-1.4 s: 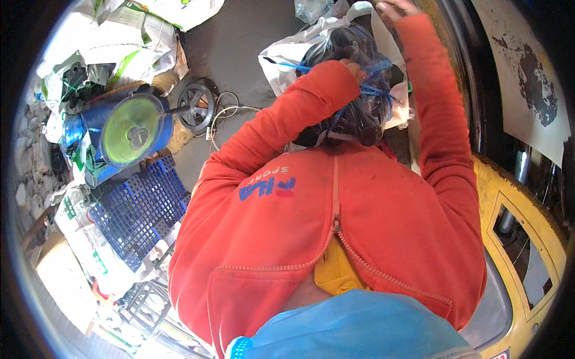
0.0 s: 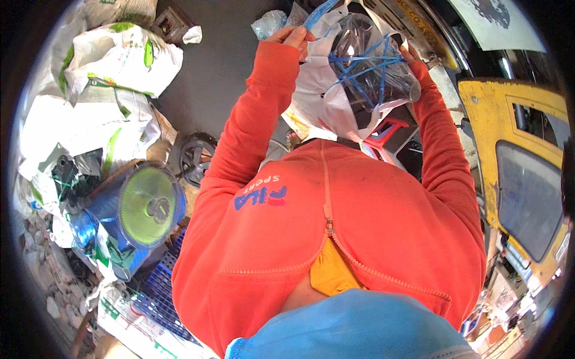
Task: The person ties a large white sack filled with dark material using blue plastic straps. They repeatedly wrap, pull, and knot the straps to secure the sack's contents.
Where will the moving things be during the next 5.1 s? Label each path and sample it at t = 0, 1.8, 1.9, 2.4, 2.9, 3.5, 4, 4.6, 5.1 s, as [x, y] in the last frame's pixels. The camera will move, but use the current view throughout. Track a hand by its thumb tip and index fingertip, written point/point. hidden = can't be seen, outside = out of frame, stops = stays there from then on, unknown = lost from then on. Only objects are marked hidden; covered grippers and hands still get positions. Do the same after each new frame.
large white sack filled with dark plastic: [350, 76] [356, 64] [360, 66] stops
blue plastic strap: [346, 58] [328, 43] [326, 80] [341, 86] [359, 96] [371, 64] [324, 45] [332, 44] [350, 69]
left hand: [299, 31]/[308, 41] [295, 36]/[289, 47] [292, 54]/[288, 61] [339, 59]/[341, 59] [344, 71]/[348, 63] [328, 68]/[326, 62] [329, 65]/[331, 57] [322, 61]/[324, 54] [315, 72]/[320, 71]
right hand: [404, 47]/[402, 42] [392, 102]/[407, 106] [341, 93]/[356, 90] [307, 85]/[300, 83] [337, 92]/[327, 91] [362, 68]/[357, 72] [339, 41]/[336, 35] [346, 54]/[346, 47] [324, 75]/[329, 77]

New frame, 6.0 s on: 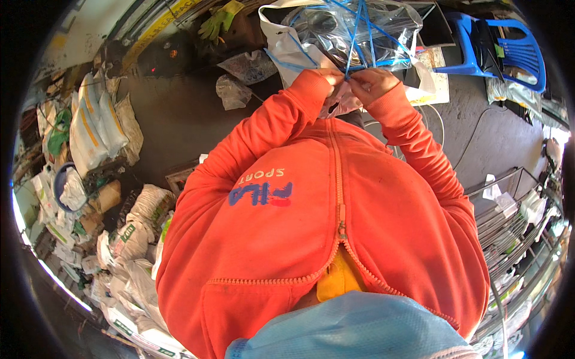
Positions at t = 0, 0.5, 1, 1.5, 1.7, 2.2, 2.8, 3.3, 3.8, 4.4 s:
blue plastic strap: [350, 63] [358, 56] [360, 61] [358, 54] [358, 49] [347, 49] [342, 46] [348, 66] [340, 49] [347, 49]
left hand: [340, 76]/[344, 85] [343, 86]/[348, 78] [346, 87]/[347, 79] [344, 73]/[340, 69] [348, 72]/[343, 70] [345, 68]/[338, 68] [346, 72]/[337, 67] [341, 73]/[336, 70] [339, 74]/[329, 71] [346, 70]/[340, 71]
right hand: [354, 85]/[355, 79] [358, 78]/[360, 75] [358, 80]/[358, 84] [360, 90]/[359, 89] [363, 93]/[359, 89] [357, 107]/[352, 105] [352, 46]/[349, 36] [319, 55]/[313, 54] [351, 71]/[347, 66] [352, 71]/[351, 63]

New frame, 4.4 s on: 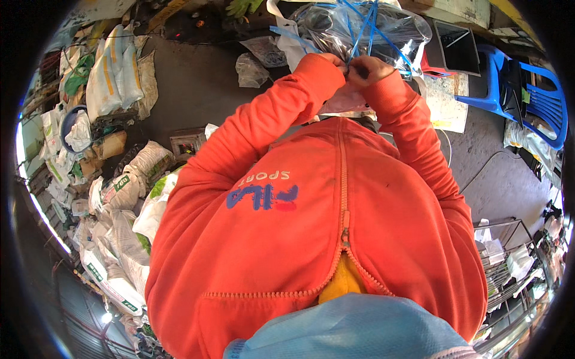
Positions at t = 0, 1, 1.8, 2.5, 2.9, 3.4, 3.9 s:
blue plastic strap: [355, 49] [367, 47] [370, 42] [378, 41] [377, 43] [368, 59] [383, 39]
left hand: [346, 69]/[341, 69] [351, 54]/[354, 66] [357, 48]/[357, 70] [366, 51]/[365, 73] [366, 54]/[367, 75] [348, 67]/[355, 71] [282, 42]/[275, 36]
right hand: [351, 71]/[353, 63] [364, 66]/[369, 61] [357, 73]/[364, 66] [358, 71]/[363, 75] [361, 70]/[366, 75] [351, 97]/[352, 100] [447, 32]/[446, 20]

